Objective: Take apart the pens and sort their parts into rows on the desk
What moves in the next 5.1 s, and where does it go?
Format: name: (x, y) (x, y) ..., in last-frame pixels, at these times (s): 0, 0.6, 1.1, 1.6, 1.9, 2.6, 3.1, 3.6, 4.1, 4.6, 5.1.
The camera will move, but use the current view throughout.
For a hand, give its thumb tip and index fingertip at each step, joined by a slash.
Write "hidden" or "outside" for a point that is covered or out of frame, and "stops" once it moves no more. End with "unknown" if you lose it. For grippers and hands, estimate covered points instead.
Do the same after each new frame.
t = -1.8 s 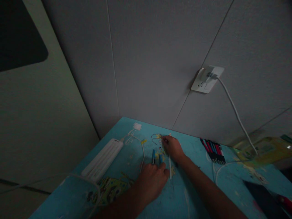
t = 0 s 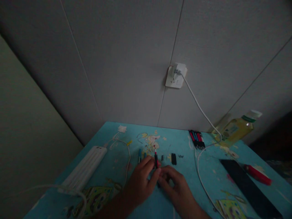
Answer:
red pen barrel: (156, 162) (165, 175) (162, 174) (165, 174) (164, 175) (166, 180) hidden hidden hidden (145, 160) (134, 150)
white ink refill: hidden hidden hidden hidden hidden hidden (164, 176) (164, 171) (165, 161) (161, 164) (157, 165)
left hand: (158, 170)/(161, 169) (161, 179)/(163, 171) (159, 177)/(161, 170) (157, 175)/(161, 169) (158, 177)/(160, 172) (159, 180)/(161, 177) (155, 177)/(159, 172) (152, 173)/(158, 169) (145, 156)/(144, 154) (152, 157)/(153, 162) (141, 146)/(142, 149)
right hand: (158, 179)/(156, 180) (170, 173)/(169, 187) (169, 176)/(164, 176) (171, 172)/(170, 184) (169, 176)/(167, 183) (165, 183)/(167, 182) (167, 180)/(166, 182) (170, 175)/(168, 175) (173, 171)/(173, 174) (170, 177)/(167, 178) (165, 182)/(165, 188)

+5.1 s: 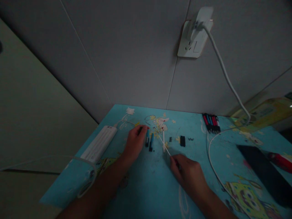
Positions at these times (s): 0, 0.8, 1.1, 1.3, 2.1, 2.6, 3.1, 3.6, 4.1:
red pen barrel: (141, 130) (154, 144) (155, 143) (155, 144) (158, 148) hidden hidden hidden hidden
white ink refill: (164, 145) (165, 142) (168, 140) stops
left hand: (148, 126)/(150, 130) (162, 142)/(161, 147) (162, 142)/(161, 148) (163, 143)/(161, 149) (166, 149)/(165, 155) (166, 151)/(165, 149) (166, 157)/(168, 150) (165, 155)/(168, 149) (165, 155)/(168, 149)
right hand: (172, 161)/(172, 166) (170, 151)/(172, 156) (170, 151)/(172, 156) (169, 151)/(171, 156) (167, 154)/(165, 145) (175, 144)/(175, 136) (177, 145)/(174, 138) (177, 146)/(173, 139) (182, 145)/(181, 130)

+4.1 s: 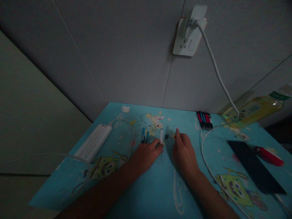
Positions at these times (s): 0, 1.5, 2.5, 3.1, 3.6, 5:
red pen barrel: hidden (168, 147) (173, 140) (154, 141) (153, 136) (153, 136)
left hand: (160, 152)/(164, 146) (164, 153)/(163, 151) (162, 146)/(159, 146) (144, 129)/(143, 129) (149, 133)/(149, 134) (145, 132)/(149, 131)
right hand: (177, 142)/(176, 128) (173, 143)/(174, 135) (180, 140)/(180, 137) (158, 149)/(153, 144) (158, 134)/(154, 132) (158, 118)/(154, 115)

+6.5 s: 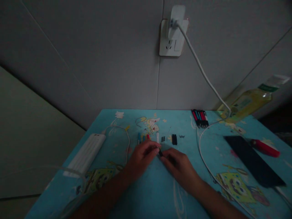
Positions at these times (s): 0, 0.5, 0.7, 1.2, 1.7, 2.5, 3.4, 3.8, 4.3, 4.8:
black pen grip: (162, 153) (163, 151) (164, 153) (164, 154) (165, 153) (177, 138) (171, 139) stops
left hand: (158, 150)/(159, 148) (157, 149)/(158, 149) (160, 153)/(159, 154) (158, 154)/(153, 161) (159, 157)/(155, 160) (162, 158)/(157, 162) (162, 159)/(156, 161) (160, 158)/(157, 158) (152, 147)/(155, 146) (149, 147)/(152, 148)
right hand: (164, 159)/(161, 159) (166, 154)/(160, 153) (167, 152)/(165, 160) (165, 156)/(163, 156) (168, 153)/(165, 152) (179, 141)/(179, 134) (167, 153)/(163, 150) (163, 159)/(159, 155) (187, 137)/(182, 132) (191, 135)/(190, 133)

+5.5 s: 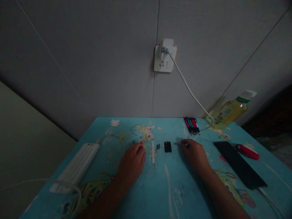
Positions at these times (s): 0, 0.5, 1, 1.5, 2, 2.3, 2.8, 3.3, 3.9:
red pen with black grip: hidden hidden (188, 125) (188, 124) (187, 123) (187, 123) (158, 139) (160, 168) (157, 170)
left hand: (144, 153)/(146, 152) (144, 153)/(146, 153) (144, 154)/(147, 153) (146, 155)/(148, 154) (146, 156)/(148, 155) (146, 156)/(149, 155) (152, 162)/(161, 154) (153, 174)/(157, 168) (154, 176)/(155, 173)
right hand: (183, 144)/(181, 143) (182, 145)/(180, 144) (182, 144)/(181, 142) (182, 128)/(183, 127) unknown

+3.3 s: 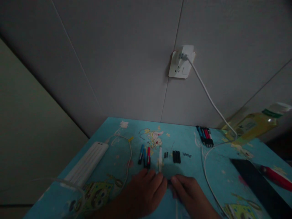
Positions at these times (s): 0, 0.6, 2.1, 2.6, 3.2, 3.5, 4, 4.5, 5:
red pen with black grip: (168, 182) (165, 184) (160, 175) (160, 176) (160, 177) (164, 182) stops
left hand: (160, 186)/(165, 180) (160, 189)/(161, 186) (157, 180)/(158, 174) (157, 180)/(159, 175) (156, 180)/(162, 175) (155, 184)/(163, 180) (158, 186)/(160, 186) (157, 187)/(158, 192) (157, 188)/(163, 186)
right hand: (172, 178)/(174, 195) (169, 189)/(168, 192) (199, 157)/(194, 155) (198, 160)/(192, 154) (196, 159)/(193, 152) (182, 175)/(177, 172) (168, 182)/(170, 195) (165, 186)/(167, 193) (165, 186)/(166, 193)

